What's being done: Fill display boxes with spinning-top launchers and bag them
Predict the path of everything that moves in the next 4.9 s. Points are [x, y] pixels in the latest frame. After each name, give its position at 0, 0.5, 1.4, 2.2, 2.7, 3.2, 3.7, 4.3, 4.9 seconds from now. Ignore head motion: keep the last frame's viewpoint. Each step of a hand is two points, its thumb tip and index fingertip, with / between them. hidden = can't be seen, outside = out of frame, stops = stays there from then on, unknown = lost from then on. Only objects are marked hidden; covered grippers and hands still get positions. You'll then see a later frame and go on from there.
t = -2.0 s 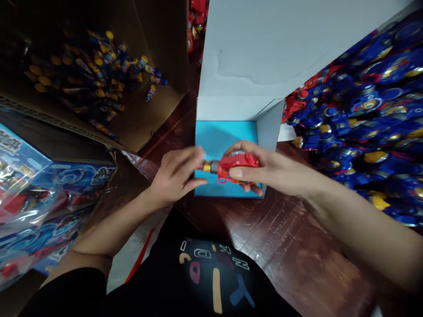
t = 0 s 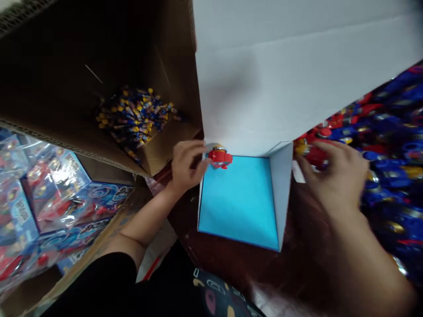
red launcher head: hidden [318, 188] [249, 215] [225, 193] [216, 185] stops
red launcher head: hidden hidden hidden hidden hidden [323, 132] [275, 268] [260, 268] [254, 271]
yellow-capped launcher handle: hidden hidden [210, 206] [210, 183] hidden hidden hidden hidden hidden
yellow-capped launcher handle: hidden hidden hidden hidden hidden [184, 137] [218, 238] [214, 242] [214, 248]
left hand: [207, 149]/[205, 142] [187, 119]/[183, 122] [214, 218]/[219, 209] [213, 140]/[210, 134] unknown
right hand: [301, 162]/[311, 140] [302, 189]/[321, 173] [231, 249]/[262, 192] [220, 195]/[218, 176] [260, 169]/[267, 149] [303, 144]/[327, 126] [246, 275]/[265, 252] [236, 263]/[241, 252] [236, 271]/[235, 241]

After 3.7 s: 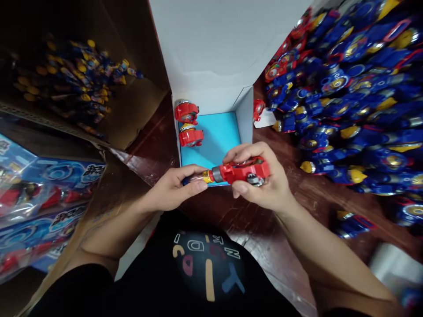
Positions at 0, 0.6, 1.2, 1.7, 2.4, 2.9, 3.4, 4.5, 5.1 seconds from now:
red launcher head: [245, 172] [234, 182] [230, 185] [216, 181] [190, 164] [196, 164] stops
red launcher head: hidden hidden hidden hidden hidden [258, 105] [348, 148] [239, 190] [195, 195]
yellow-capped launcher handle: [200, 178] [197, 182] [198, 186] [188, 187] hidden hidden hidden hidden hidden
yellow-capped launcher handle: hidden hidden hidden hidden hidden hidden [154, 153] [211, 199] hidden
left hand: [210, 183]/[214, 177] [203, 190]/[206, 179] [199, 195]/[202, 181] [196, 198]/[200, 177] [173, 125]/[181, 110] [147, 70]/[155, 81] [164, 155]/[163, 143] [205, 201]/[214, 200] [158, 139]/[158, 115]
right hand: [225, 185]/[237, 165] [217, 184]/[220, 178] [217, 189]/[214, 172] [223, 195]/[218, 156] [204, 163]/[187, 160] [256, 117]/[264, 89] [286, 160]/[300, 126] [233, 196]/[237, 172] [196, 202]/[191, 181]

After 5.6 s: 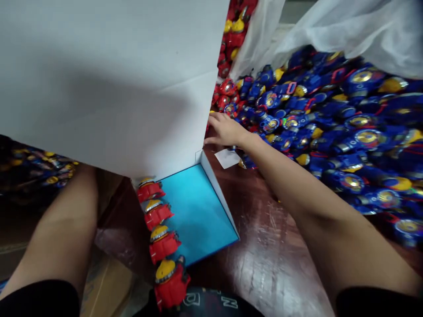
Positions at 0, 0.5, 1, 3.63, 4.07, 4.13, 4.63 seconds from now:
red launcher head: hidden hidden outside [243, 255] stops
yellow-capped launcher handle: hidden [118, 163] [190, 252] [232, 240] [232, 240] [232, 240] hidden

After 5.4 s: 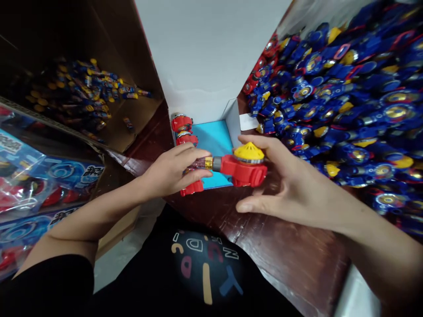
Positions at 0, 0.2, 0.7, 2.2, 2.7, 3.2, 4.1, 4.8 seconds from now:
red launcher head: [243, 166] [253, 182] [279, 162] [240, 152] stops
blue launcher head: hidden hidden hidden hidden hidden [310, 177] [230, 147] [214, 123]
yellow-capped launcher handle: [201, 163] [210, 177] [223, 166] hidden hidden hidden hidden hidden
yellow-capped launcher handle: hidden hidden hidden hidden [136, 120] [180, 162] [190, 152] hidden
left hand: [212, 176]/[212, 158] [216, 188]/[213, 171] [231, 180]/[229, 153] [136, 121]/[119, 112] [141, 126]/[137, 109] [184, 170]/[187, 162] [195, 160]/[200, 140] [190, 108]/[187, 94]
right hand: [230, 201]/[233, 146] [231, 196]/[238, 165] [253, 170]/[261, 138] [246, 163]/[259, 131] [260, 163]/[269, 148] [303, 176]/[291, 168] [226, 166]/[227, 128] [222, 130]/[208, 123]

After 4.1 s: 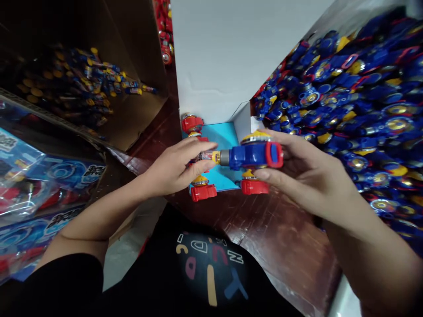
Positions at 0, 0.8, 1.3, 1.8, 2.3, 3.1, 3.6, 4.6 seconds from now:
blue launcher head: [255, 154] [226, 125] [227, 121] stops
blue launcher head: hidden hidden hidden [321, 156] [279, 191] [265, 186] [275, 176] [228, 146]
yellow-capped launcher handle: hidden hidden hidden [154, 107] [229, 178] [216, 178] [232, 177] hidden
left hand: [214, 165]/[219, 144] [204, 108]/[199, 93] [167, 89]/[153, 86] [160, 110]/[158, 97] [238, 187]/[241, 178] [232, 195]/[217, 188] [233, 182]/[231, 164] [182, 87]/[182, 89]
right hand: [252, 174]/[254, 134] [234, 133]/[219, 124] [321, 112]/[335, 103] [308, 151]/[315, 144] [255, 202]/[249, 181] [265, 183]/[239, 184] [244, 189]/[248, 170] [227, 153]/[224, 141]

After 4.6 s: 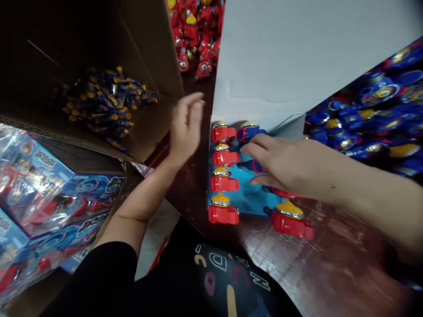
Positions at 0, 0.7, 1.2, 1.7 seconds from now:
blue launcher head: hidden hidden [325, 226] [323, 244]
yellow-capped launcher handle: hidden [175, 100] [261, 206] [269, 230]
left hand: [198, 99]/[200, 97] [190, 96]/[175, 98] [274, 223]/[275, 210] [269, 242]/[279, 226]
right hand: [253, 169]/[248, 155] [332, 142]/[352, 127] [311, 234]/[305, 197] [295, 263]/[279, 224]

